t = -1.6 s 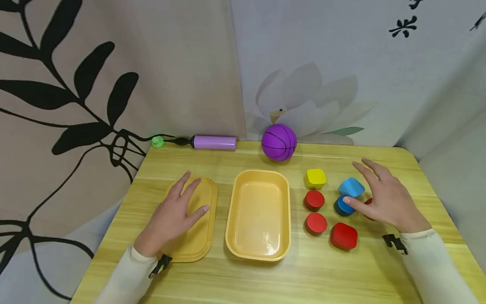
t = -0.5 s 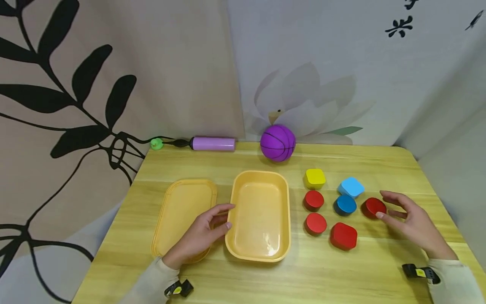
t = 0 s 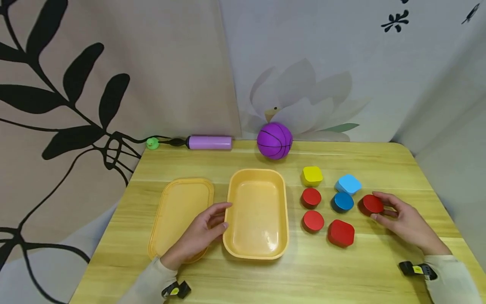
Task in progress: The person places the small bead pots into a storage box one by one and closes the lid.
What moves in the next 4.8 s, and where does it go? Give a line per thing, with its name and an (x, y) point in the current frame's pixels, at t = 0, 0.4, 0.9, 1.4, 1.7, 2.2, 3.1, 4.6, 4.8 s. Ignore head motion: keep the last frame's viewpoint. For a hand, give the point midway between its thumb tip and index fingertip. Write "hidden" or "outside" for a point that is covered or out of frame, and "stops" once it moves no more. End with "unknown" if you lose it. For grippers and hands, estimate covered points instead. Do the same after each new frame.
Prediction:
round red bead pot: (371, 205) (371, 206) (368, 205) (343, 200) (321, 198) (284, 208) (248, 224) (239, 239) (239, 239)
right hand: (366, 203) (366, 204) (364, 206) (338, 200) (315, 199) (277, 207) (241, 227) (236, 234) (239, 229)

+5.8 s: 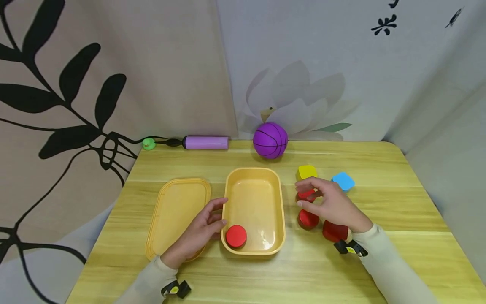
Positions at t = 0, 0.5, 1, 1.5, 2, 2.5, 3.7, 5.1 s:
square light blue bead pot: (343, 182) (343, 182) (343, 182) (342, 181) (342, 182) (344, 181) (320, 186) (271, 216)
right hand: (292, 195) (322, 180) (341, 177) (340, 179) (336, 180) (338, 179) (313, 185) (264, 216)

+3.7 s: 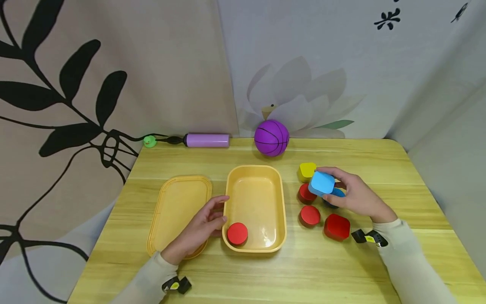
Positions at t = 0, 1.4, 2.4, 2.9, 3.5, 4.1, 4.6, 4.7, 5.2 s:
square light blue bead pot: (322, 184) (272, 213) (260, 233) stops
right hand: (315, 183) (265, 214) (253, 235) (253, 236) (255, 226) (273, 213) (300, 202) (306, 202) (326, 204)

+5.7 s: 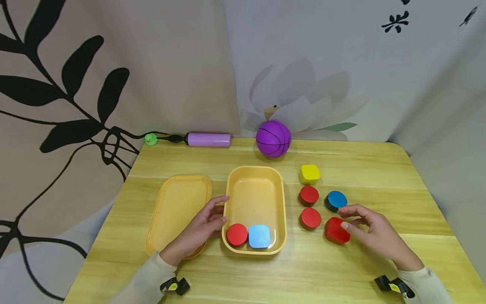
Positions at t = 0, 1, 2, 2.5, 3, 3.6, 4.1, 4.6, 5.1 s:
square red bead pot: (337, 231) (338, 225) (308, 195) (280, 191) (256, 198) (242, 209) (237, 215) stops
right hand: (334, 218) (330, 224) (302, 194) (273, 191) (249, 197) (235, 210) (231, 215) (233, 213) (249, 202)

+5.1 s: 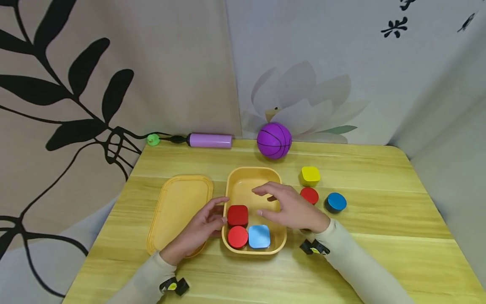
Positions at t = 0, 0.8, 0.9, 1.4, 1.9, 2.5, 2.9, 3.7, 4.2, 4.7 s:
round blue bead pot: (336, 203) (336, 203) (336, 203) (336, 203) (335, 202) (336, 199) (329, 192) (299, 191) (277, 194) (262, 204)
right hand: (250, 202) (302, 190) (309, 189) (325, 194) (328, 201) (328, 197) (320, 192) (291, 191) (269, 194) (253, 204)

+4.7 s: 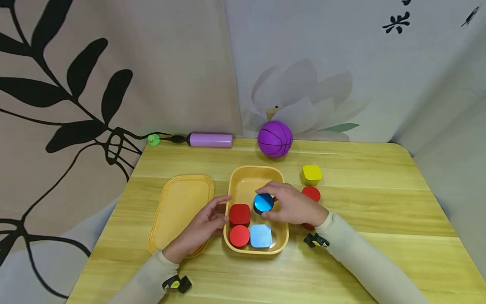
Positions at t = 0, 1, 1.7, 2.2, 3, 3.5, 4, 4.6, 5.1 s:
round blue bead pot: (264, 203) (260, 216) stops
square yellow bead pot: (311, 175) (311, 175) (311, 175) (311, 175) (311, 175) (310, 173) (312, 172) (305, 169) (285, 175)
right hand: (255, 204) (250, 217) (257, 200) (282, 177) (307, 169) (306, 172) (308, 170) (300, 167) (278, 174)

